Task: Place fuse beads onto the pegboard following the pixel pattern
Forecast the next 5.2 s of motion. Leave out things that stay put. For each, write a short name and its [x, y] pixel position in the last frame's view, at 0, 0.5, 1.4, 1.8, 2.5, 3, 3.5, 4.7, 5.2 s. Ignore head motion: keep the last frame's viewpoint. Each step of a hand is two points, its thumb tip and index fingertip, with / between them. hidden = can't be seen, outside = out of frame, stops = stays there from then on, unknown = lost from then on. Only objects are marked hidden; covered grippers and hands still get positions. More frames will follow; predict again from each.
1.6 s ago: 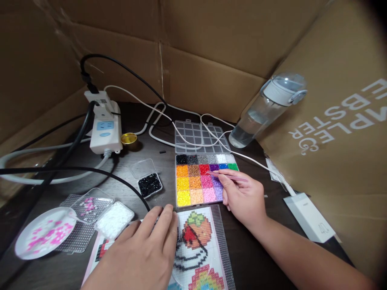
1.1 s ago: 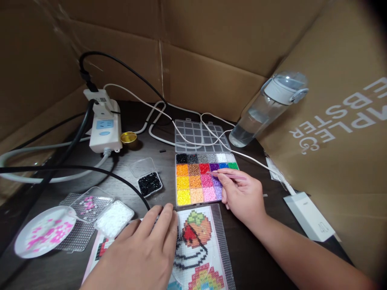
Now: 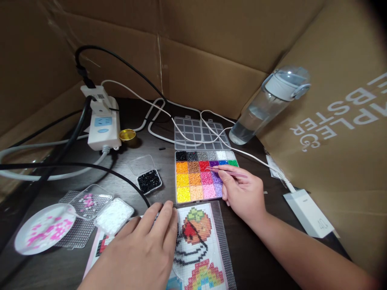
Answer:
pink tweezers: [227, 172] [229, 172] [228, 172] [228, 172] [228, 172] [226, 173] [229, 171] [234, 174] [242, 165]
left hand: [167, 284]/[180, 221] [168, 282]/[179, 220] [168, 284]/[180, 220] [169, 283]/[180, 220] [170, 281]/[180, 219] [170, 281]/[180, 219] [170, 282]/[180, 219] [174, 280]/[181, 218] [177, 285]/[181, 218]
right hand: [218, 169]/[214, 169] [219, 168]/[215, 168] [218, 168]/[214, 169] [218, 169]/[213, 170] [218, 169]/[213, 170] [217, 169]/[214, 171] [220, 167]/[215, 168] [225, 172]/[225, 170] [241, 160]/[241, 166]

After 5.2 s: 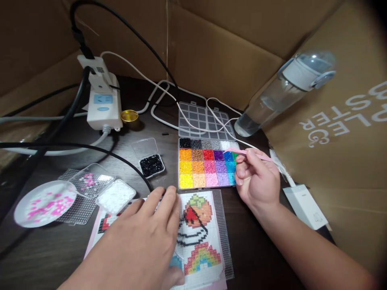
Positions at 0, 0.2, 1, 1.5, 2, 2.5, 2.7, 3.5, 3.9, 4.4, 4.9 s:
pink tweezers: [248, 155] [246, 157] [260, 159] [261, 130] [305, 136] outside hidden hidden hidden hidden hidden
left hand: [176, 263]/[181, 203] [176, 264]/[182, 204] [180, 263]/[180, 202] [169, 249]/[175, 206] [169, 254]/[178, 208] [175, 251]/[179, 200] [176, 252]/[179, 200] [174, 255]/[179, 204] [172, 243]/[180, 202] [170, 245]/[176, 214] [173, 243]/[179, 211]
right hand: [248, 149]/[247, 156] [244, 153]/[244, 158] [258, 155]/[257, 159] [272, 115]/[260, 126] [309, 111]/[307, 135] outside [346, 242]/[346, 255] outside outside outside [296, 276]/[308, 271]

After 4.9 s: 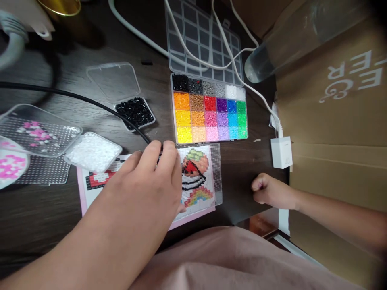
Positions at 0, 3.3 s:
left hand: [170, 191]/[172, 165] [188, 216]/[173, 167]
right hand: [258, 199]/[268, 195] [232, 145]/[279, 102]

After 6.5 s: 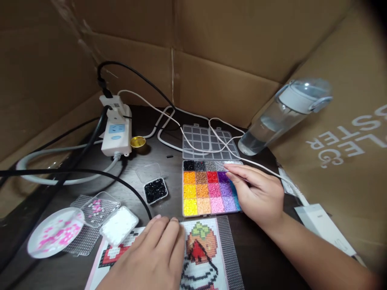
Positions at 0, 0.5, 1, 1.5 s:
pink tweezers: [243, 171] [225, 158] stops
right hand: [230, 173]/[222, 171] [215, 159]/[213, 158] [213, 160]/[211, 158] [212, 161]/[210, 160]

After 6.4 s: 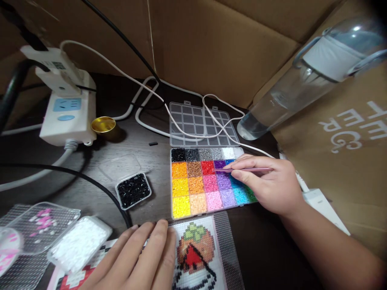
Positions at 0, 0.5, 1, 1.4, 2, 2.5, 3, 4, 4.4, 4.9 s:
pink tweezers: [243, 170] [243, 170] [253, 169] [309, 215] [288, 260] [295, 284] [289, 282] [276, 273] [271, 266] [269, 270]
right hand: [231, 171]/[228, 172] [230, 170]/[226, 172] [236, 169]/[236, 169] [289, 211]/[282, 204] [281, 271]/[268, 251] outside/[272, 272] outside/[267, 270] [271, 289]/[257, 264] [262, 282]/[250, 260] [262, 287]/[250, 266]

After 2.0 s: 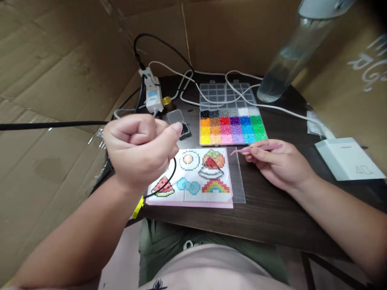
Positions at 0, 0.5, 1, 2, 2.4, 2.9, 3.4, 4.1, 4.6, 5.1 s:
pink tweezers: [256, 149] [254, 154] [252, 155] [247, 155] [249, 157] [247, 159] [248, 160] [243, 158] [244, 160] [240, 163]
left hand: [184, 129]/[132, 153] [160, 105]/[122, 160] [187, 156]/[145, 173] [183, 194]/[154, 203] [182, 198]/[156, 209] [190, 209]/[160, 214] [190, 142]/[176, 146] [165, 143]/[144, 146] [167, 145]/[144, 147] [171, 139]/[148, 148]
right hand: [248, 150]/[248, 150] [245, 157]/[247, 156] [242, 157]/[244, 156] [241, 158]/[240, 155] [240, 161]/[238, 158] [241, 165]/[238, 160] [241, 163]/[239, 161] [241, 162]/[242, 156] [240, 164]/[241, 158] [230, 170]/[225, 166]

